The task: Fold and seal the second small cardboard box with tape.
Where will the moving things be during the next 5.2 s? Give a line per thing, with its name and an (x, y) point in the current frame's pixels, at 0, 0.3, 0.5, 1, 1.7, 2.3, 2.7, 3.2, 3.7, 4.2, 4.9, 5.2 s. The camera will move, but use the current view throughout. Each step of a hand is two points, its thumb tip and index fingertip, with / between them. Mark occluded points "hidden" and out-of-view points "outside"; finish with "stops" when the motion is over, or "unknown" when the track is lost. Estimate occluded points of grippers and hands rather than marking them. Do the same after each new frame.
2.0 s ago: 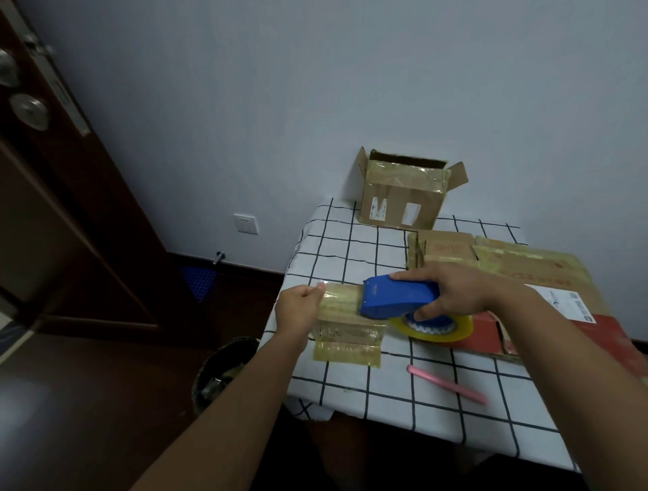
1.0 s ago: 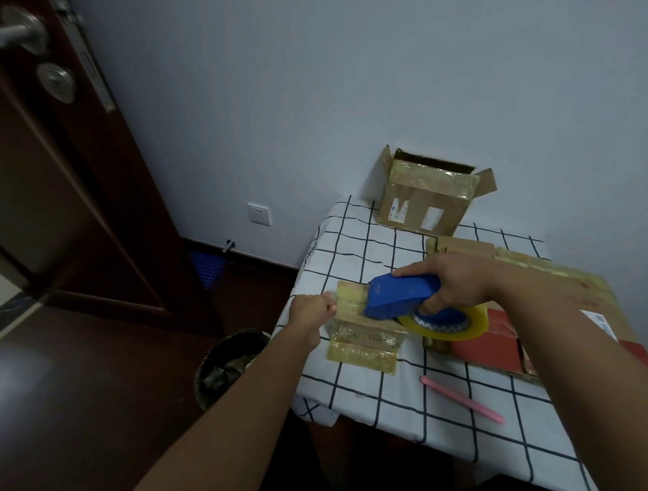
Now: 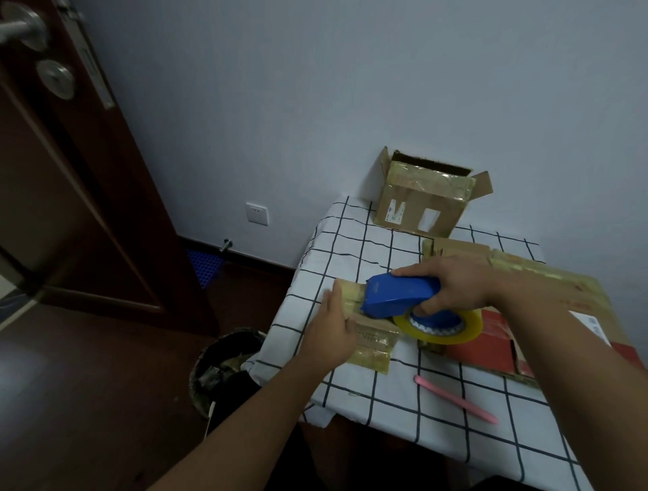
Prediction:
small taped cardboard box: (360, 324) (367, 322) (366, 321) (366, 321) (357, 309) (362, 311) (364, 311) (361, 309) (360, 307) (359, 307) (360, 305) (365, 299)
blue tape dispenser with yellow roll: (418, 304) (420, 304) (426, 305) (440, 315) (429, 329) (463, 355) (459, 360) (456, 353) (450, 340) (463, 355) (503, 383) (491, 378)
left hand: (354, 318)/(341, 280) (380, 319)/(362, 274) (375, 316)/(363, 278) (372, 318)/(373, 284) (383, 340)/(380, 289) (385, 337)/(398, 305) (391, 333)/(404, 303) (386, 336)/(400, 300) (391, 340)/(399, 299) (385, 338)/(404, 304) (388, 324)/(403, 295) (368, 326)/(395, 299)
right hand: (412, 308)/(388, 268) (411, 305)/(394, 266) (425, 310)/(407, 269) (441, 323)/(419, 282) (420, 329)/(410, 285) (460, 361)/(443, 310) (450, 364)/(435, 316) (433, 343)/(418, 311) (420, 333)/(409, 309) (423, 364)/(426, 335) (486, 374)/(479, 328) (478, 371)/(475, 322)

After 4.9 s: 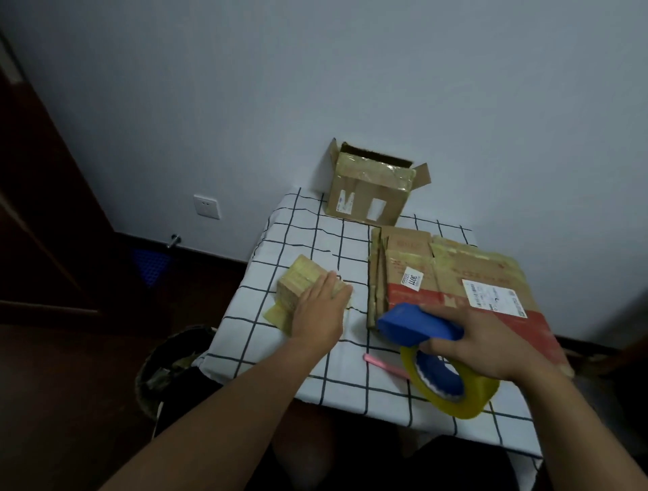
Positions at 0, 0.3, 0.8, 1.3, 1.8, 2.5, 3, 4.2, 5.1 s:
small taped cardboard box: (310, 291) (315, 285) (300, 300) stops
blue tape dispenser with yellow roll: (434, 350) (425, 346) (387, 331) (372, 323) (371, 313) (372, 310) (379, 305) (366, 311) (389, 321)
left hand: (337, 308)/(350, 279) (319, 310)/(343, 283) (305, 326)/(309, 295) (303, 325)/(310, 294) (306, 326)/(310, 289) (317, 307)/(307, 285) (309, 278)/(314, 275) (313, 274)/(317, 283) (264, 304)/(268, 314)
right hand: (420, 343)/(415, 304) (414, 342)/(412, 299) (385, 336)/(391, 292) (370, 325)/(380, 284) (378, 328)/(384, 276) (379, 324)/(381, 280) (396, 314)/(390, 271) (370, 327)/(368, 280) (388, 332)/(378, 287)

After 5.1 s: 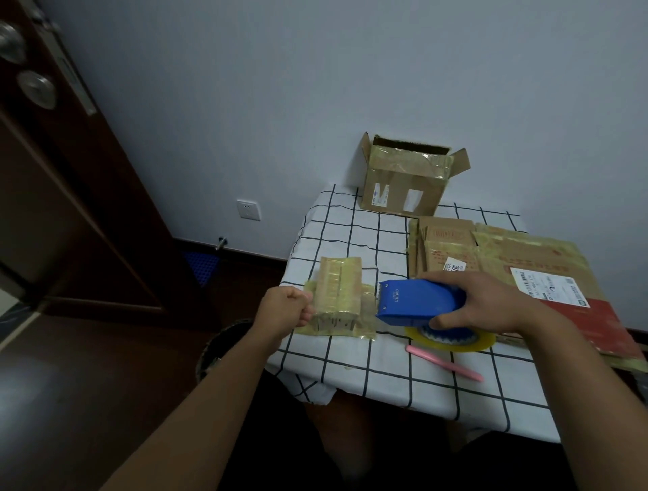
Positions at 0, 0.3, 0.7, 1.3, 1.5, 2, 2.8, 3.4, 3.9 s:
blue tape dispenser with yellow roll: (430, 311) (431, 312) (425, 318) (424, 323) (426, 324) (416, 328) (437, 320) (402, 281) (397, 289)
left hand: (305, 297)/(310, 306) (304, 302)/(310, 311) (305, 311)/(307, 323) (339, 313)/(333, 295) (334, 330)/(336, 311) (326, 350)/(345, 309) (354, 313)/(348, 311) (352, 329)/(347, 314) (346, 332)/(340, 309)
right hand: (430, 321)/(417, 277) (429, 321)/(417, 276) (423, 327)/(411, 283) (420, 336)/(409, 291) (423, 336)/(410, 293) (409, 337)/(397, 298) (415, 315)/(425, 287) (400, 270)/(416, 263) (380, 282)/(409, 270)

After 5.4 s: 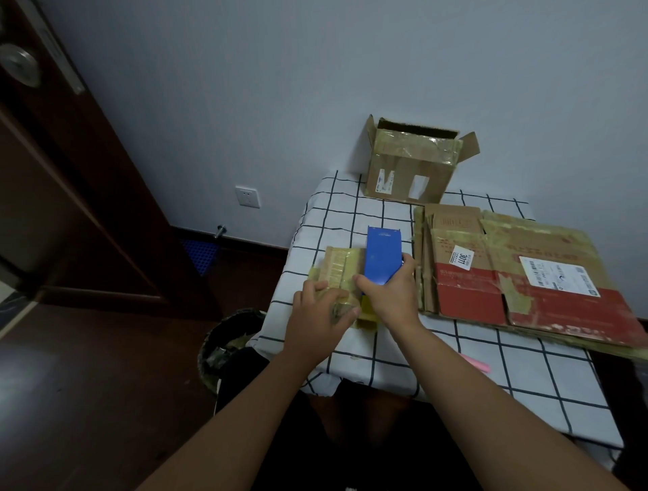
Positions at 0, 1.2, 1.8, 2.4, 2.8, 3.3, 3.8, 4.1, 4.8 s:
left hand: (353, 309)/(344, 294) (350, 308)/(340, 299) (357, 319)/(342, 301) (332, 303)/(323, 283) (332, 307)/(326, 294) (321, 303)/(324, 289) (320, 309)/(316, 317) (312, 317)/(314, 315) (317, 304)/(323, 285)

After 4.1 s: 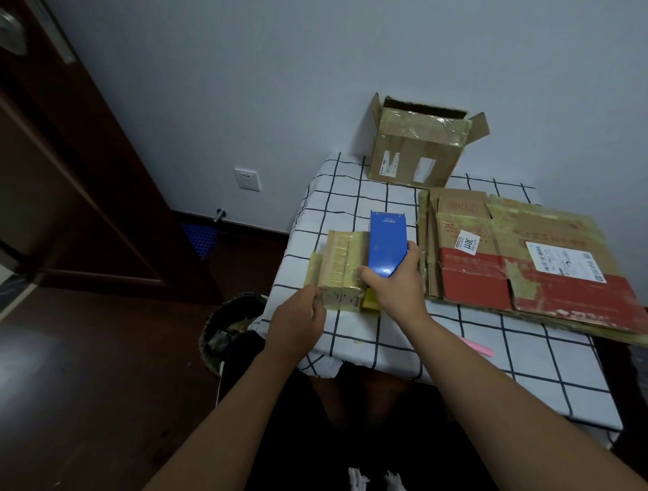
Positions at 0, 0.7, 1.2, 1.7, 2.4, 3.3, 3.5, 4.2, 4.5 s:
small taped cardboard box: (343, 269) (342, 268) (344, 266) (347, 271) (368, 266) (361, 267) stops
blue tape dispenser with yellow roll: (386, 257) (385, 257) (404, 256) (446, 246) (450, 268) (444, 287) (446, 285) (436, 290) (429, 303)
left hand: (315, 301)/(318, 299) (321, 288)/(326, 269) (363, 263)/(339, 256) (337, 278)/(360, 252) (350, 278)/(357, 265) (357, 245)/(361, 251) (375, 248)/(388, 264) (368, 270)/(377, 255) (360, 279)/(372, 266)
right hand: (361, 268)/(398, 241) (361, 269)/(397, 242) (380, 257)/(416, 240) (429, 242)/(464, 230) (440, 273)/(467, 247) (470, 305)/(448, 254) (475, 301)/(446, 251) (468, 308)/(431, 256) (445, 327)/(419, 272)

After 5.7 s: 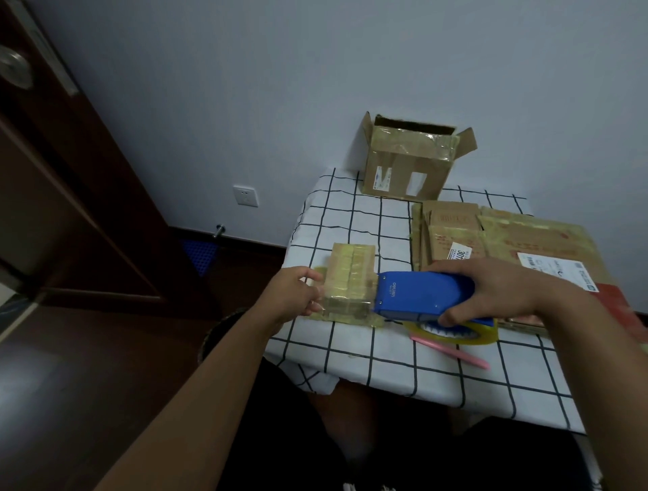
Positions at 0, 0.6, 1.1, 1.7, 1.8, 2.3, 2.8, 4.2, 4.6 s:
blue tape dispenser with yellow roll: (434, 303) (435, 304) (428, 302) (422, 309) (421, 308) (427, 310) (437, 313) (453, 279) (411, 267)
left hand: (319, 289)/(321, 285) (320, 289)/(320, 294) (310, 294)/(316, 301) (329, 290)/(310, 283) (326, 290)/(324, 269) (353, 335)/(358, 300) (348, 319)/(358, 297) (349, 322)/(361, 297) (374, 308)/(364, 305)
right hand: (444, 322)/(417, 280) (425, 318)/(419, 275) (415, 311)/(408, 272) (414, 318)/(407, 283) (413, 318)/(406, 282) (423, 319)/(412, 283) (436, 322)/(422, 281) (421, 274)/(435, 254) (402, 253)/(421, 248)

